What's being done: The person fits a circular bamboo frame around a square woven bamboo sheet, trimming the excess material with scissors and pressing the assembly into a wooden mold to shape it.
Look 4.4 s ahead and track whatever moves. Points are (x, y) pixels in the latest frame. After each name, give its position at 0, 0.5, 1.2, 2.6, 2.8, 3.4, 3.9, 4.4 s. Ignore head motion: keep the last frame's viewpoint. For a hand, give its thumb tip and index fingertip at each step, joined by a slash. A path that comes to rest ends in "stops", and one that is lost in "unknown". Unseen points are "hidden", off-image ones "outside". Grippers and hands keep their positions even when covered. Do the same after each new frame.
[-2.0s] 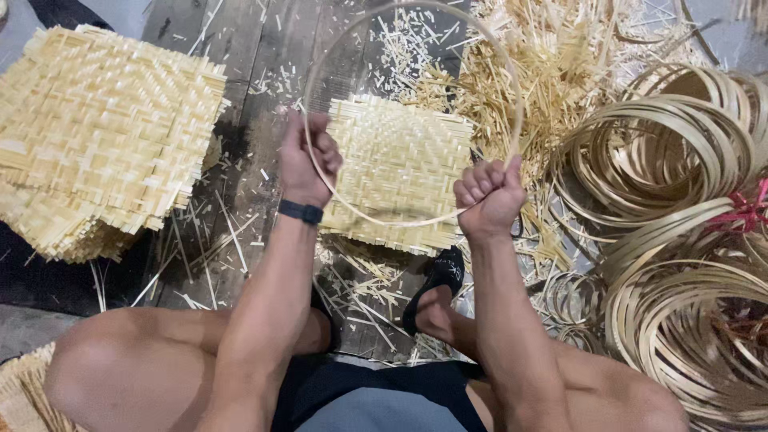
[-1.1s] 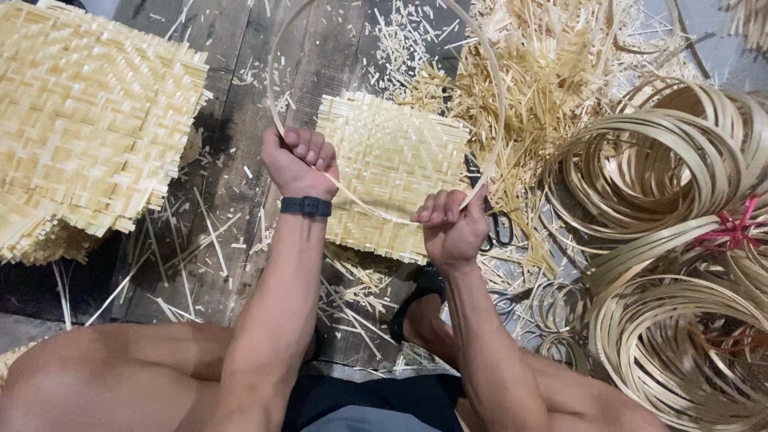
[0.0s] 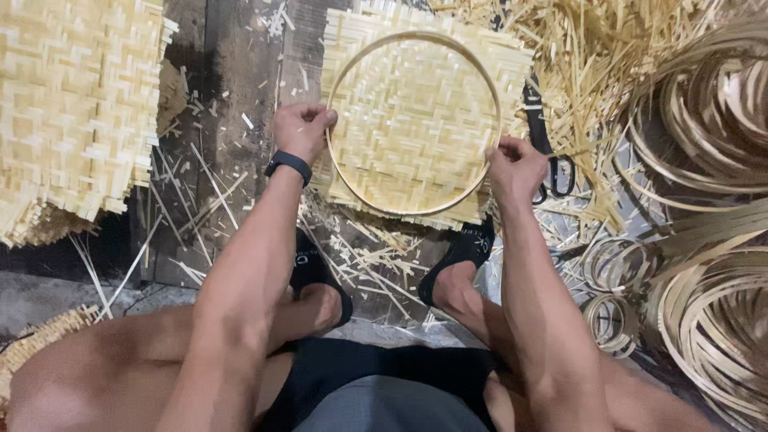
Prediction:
thin bamboo hoop: (414, 124) (416, 123) (417, 124) (414, 158) (420, 154) (415, 160) (416, 158) (421, 163)
woven bamboo sheet: (420, 118) (420, 118) (420, 118) (413, 157) (420, 153) (413, 159) (412, 157) (422, 161)
left hand: (332, 113)/(325, 111) (339, 121)/(333, 125) (338, 128)/(332, 127) (429, 54)/(412, 75) (428, 56)/(406, 83) (402, 41)/(397, 46) (362, 84)/(363, 112) (354, 106)/(344, 105)
right hand: (493, 147)/(500, 140) (496, 142)/(502, 137) (494, 143)/(496, 138) (464, 66)/(466, 77) (470, 70)/(474, 88) (432, 55)/(435, 67) (392, 84)/(406, 78) (386, 229)/(390, 198)

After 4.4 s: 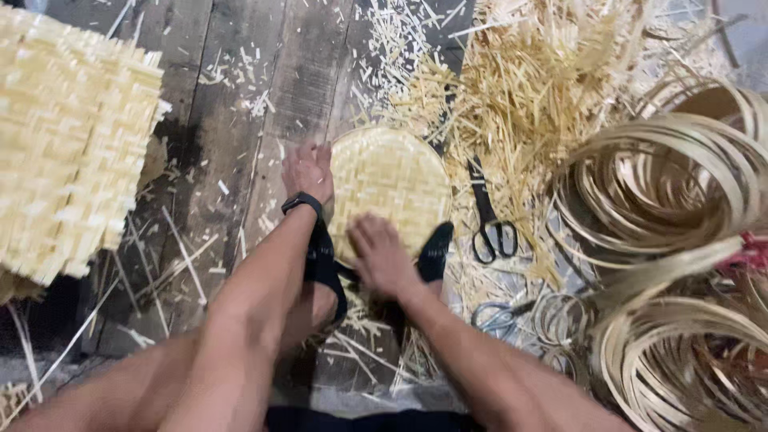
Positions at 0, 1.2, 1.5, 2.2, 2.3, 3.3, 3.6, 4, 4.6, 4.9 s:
thin bamboo hoop: (384, 199) (390, 205) (375, 214) (370, 219) (376, 206) (384, 222) (384, 221) (376, 216) (378, 219) (376, 223)
woven bamboo sheet: (384, 197) (379, 237) (369, 270) (361, 278) (380, 267) (329, 247) (326, 246) (315, 214) (318, 227) (314, 227)
round wooden mold: hidden (394, 193) (376, 213) (375, 220) (378, 204) (385, 219) (385, 218) (377, 215) (378, 218) (376, 222)
large black scissors: (486, 214) (486, 214) (486, 214) (480, 238) (469, 239) (457, 205) (471, 216) (471, 210) (453, 201) (454, 210)
left hand: (324, 151)/(314, 150) (292, 148)/(304, 153) (325, 167)/(313, 163) (375, 156)/(360, 134) (403, 188)/(352, 149) (419, 248)/(387, 183) (408, 266)/(404, 192) (405, 260)/(395, 195) (402, 260)/(400, 198) (387, 272)/(403, 213)
right hand: (354, 258)/(357, 229) (498, 188)/(467, 189) (453, 214)/(448, 209) (468, 271)/(481, 269) (464, 272)/(480, 268) (444, 230)/(474, 222) (461, 239)/(480, 241) (461, 236)/(484, 234) (450, 233)/(474, 229) (460, 231)/(470, 233)

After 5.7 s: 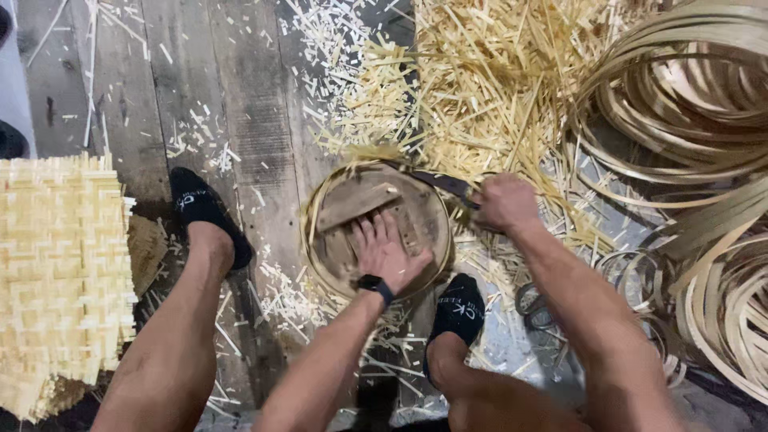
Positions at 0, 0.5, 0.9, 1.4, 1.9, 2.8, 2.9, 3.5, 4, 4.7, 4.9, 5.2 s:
woven bamboo sheet: (312, 246) (306, 223) (310, 222) hidden hidden hidden hidden hidden hidden hidden hidden hidden
large black scissors: (451, 185) (462, 189) (462, 186) (460, 185) (462, 187) (451, 190) (439, 186) (425, 180) (505, 162) (500, 175) stops
left hand: (430, 247)/(380, 208) (419, 273)/(391, 215) (406, 286)/(392, 221) (383, 288)/(390, 230) (419, 257)/(377, 197) (393, 284)/(407, 226) (400, 280)/(411, 226) (380, 291)/(409, 254) (396, 229)/(394, 221) (392, 168)/(381, 170) (320, 173)/(315, 186) (317, 195)/(311, 191)
right hand: (472, 203)/(493, 195) (481, 210)/(499, 207) (482, 200)/(496, 199) (483, 200)/(500, 198) (486, 211)/(497, 200) (480, 222)/(494, 197) (470, 210)/(483, 189) (454, 204)/(471, 177) (502, 212)/(531, 192) (443, 250)/(445, 251) (469, 249)/(468, 250) (436, 260)/(443, 255)

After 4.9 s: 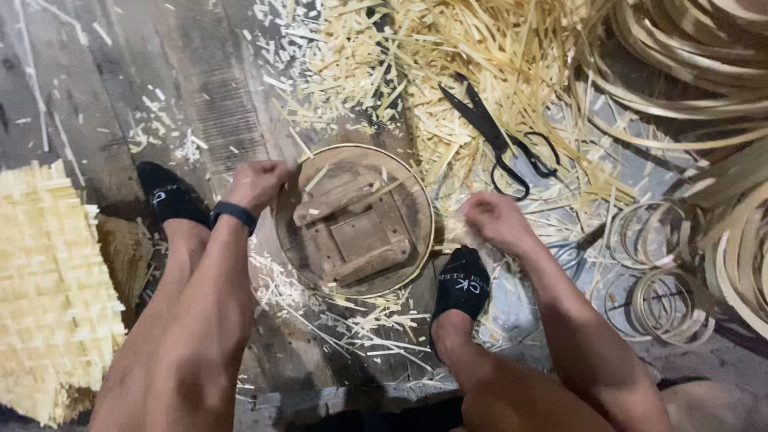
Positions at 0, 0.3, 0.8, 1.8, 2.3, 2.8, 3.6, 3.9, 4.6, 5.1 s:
thin bamboo hoop: (354, 221) (352, 227) (346, 224) (265, 250) (214, 242) outside outside outside hidden hidden
woven bamboo sheet: hidden hidden hidden (51, 385) (153, 287) outside outside outside hidden hidden
round wooden mold: (354, 223) (353, 227) (354, 224) (324, 202) (403, 226) (405, 196) (297, 193) stops
woven bamboo sheet: (48, 276) (48, 276) (48, 276) (48, 276) (48, 276) (48, 276) outside (154, 75) (349, 168) (384, 189)
left hand: (293, 156)/(291, 170) (296, 179)/(291, 174) (288, 236)/(289, 249) (302, 263)/(297, 266) (231, 240)/(255, 227) (184, 136)/(203, 128) outside (220, 230)/(219, 210) (287, 203)/(267, 194) (360, 267)/(358, 257)
right hand: (458, 225)/(459, 226) (425, 238)/(433, 232) (419, 237)/(424, 228) (330, 259)/(343, 210) (475, 211)/(446, 187) (469, 189)/(464, 148) (412, 200)/(408, 206) (451, 169)/(424, 172) (410, 201)/(426, 175) (352, 234)/(342, 196)

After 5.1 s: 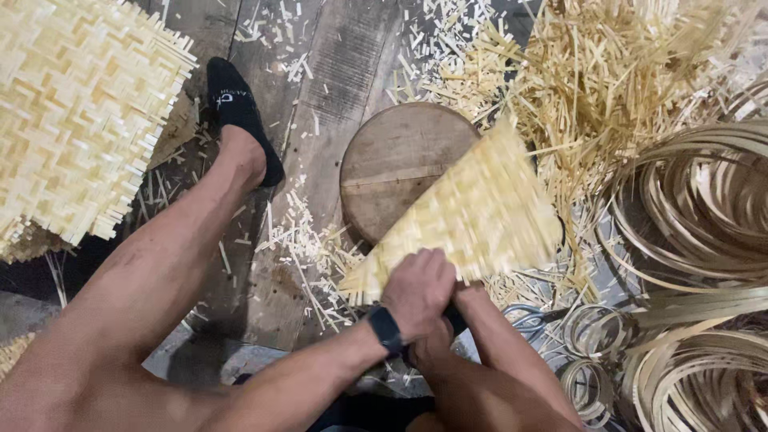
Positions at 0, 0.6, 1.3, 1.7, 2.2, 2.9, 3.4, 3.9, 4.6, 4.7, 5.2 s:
woven bamboo sheet: (468, 222) (412, 179) (380, 167) (382, 178) (409, 187) (427, 186) stops
thin bamboo hoop: hidden hidden hidden hidden (744, 321) (700, 295) (548, 213) (498, 238) (412, 177) stops
left hand: (429, 278)/(438, 269) (337, 172)/(323, 157) (333, 168)/(310, 145) (332, 171)/(305, 146) (363, 176)/(332, 130) (558, 382)/(575, 362) (389, 178)/(430, 182) (365, 166)/(365, 195) (329, 170)/(326, 158) stops
right hand: (409, 242)/(421, 207) (409, 235)/(425, 197) (693, 344)/(718, 348) (744, 274)/outside outside outside/(767, 292) (763, 265)/(684, 246) (678, 232)/(641, 256) (487, 203)/(495, 192) stops

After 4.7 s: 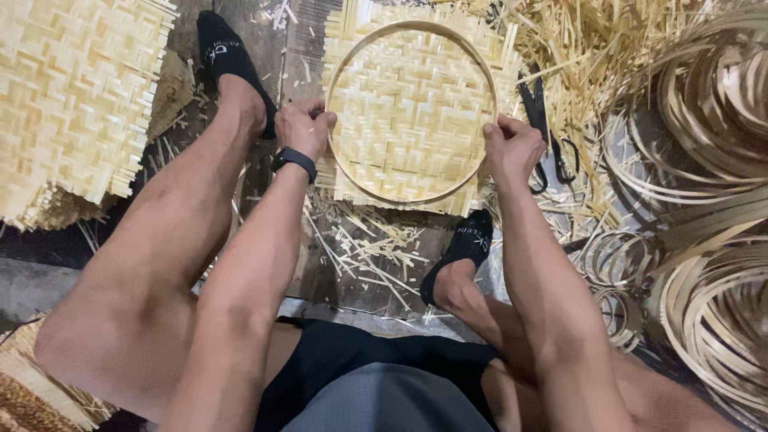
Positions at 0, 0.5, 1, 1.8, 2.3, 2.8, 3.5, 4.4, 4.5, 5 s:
woven bamboo sheet: (415, 108) (415, 108) (415, 108) (435, 104) (418, 145) (414, 155) (407, 159) (413, 141) (402, 142) (419, 202)
thin bamboo hoop: (412, 113) (417, 116) (430, 118) (426, 120) (418, 148) (414, 157) (412, 157) (413, 144) (402, 145) (427, 149)
left hand: (331, 116)/(327, 106) (336, 119)/(328, 110) (345, 113)/(339, 107) (436, 47)/(436, 41) (430, 54)/(419, 69) (431, 64)/(406, 87) (347, 92)/(349, 131) (314, 113)/(306, 117) (317, 108)/(316, 125) (285, 83)/(330, 99)
right hand: (492, 127)/(499, 118) (494, 129)/(499, 126) (498, 139)/(506, 134) (371, 202)/(376, 167) (451, 70)/(450, 74) (486, 105)/(475, 132) (374, 61)/(406, 82) (513, 184)/(518, 177) (482, 165)/(492, 160) (542, 137)/(499, 141)

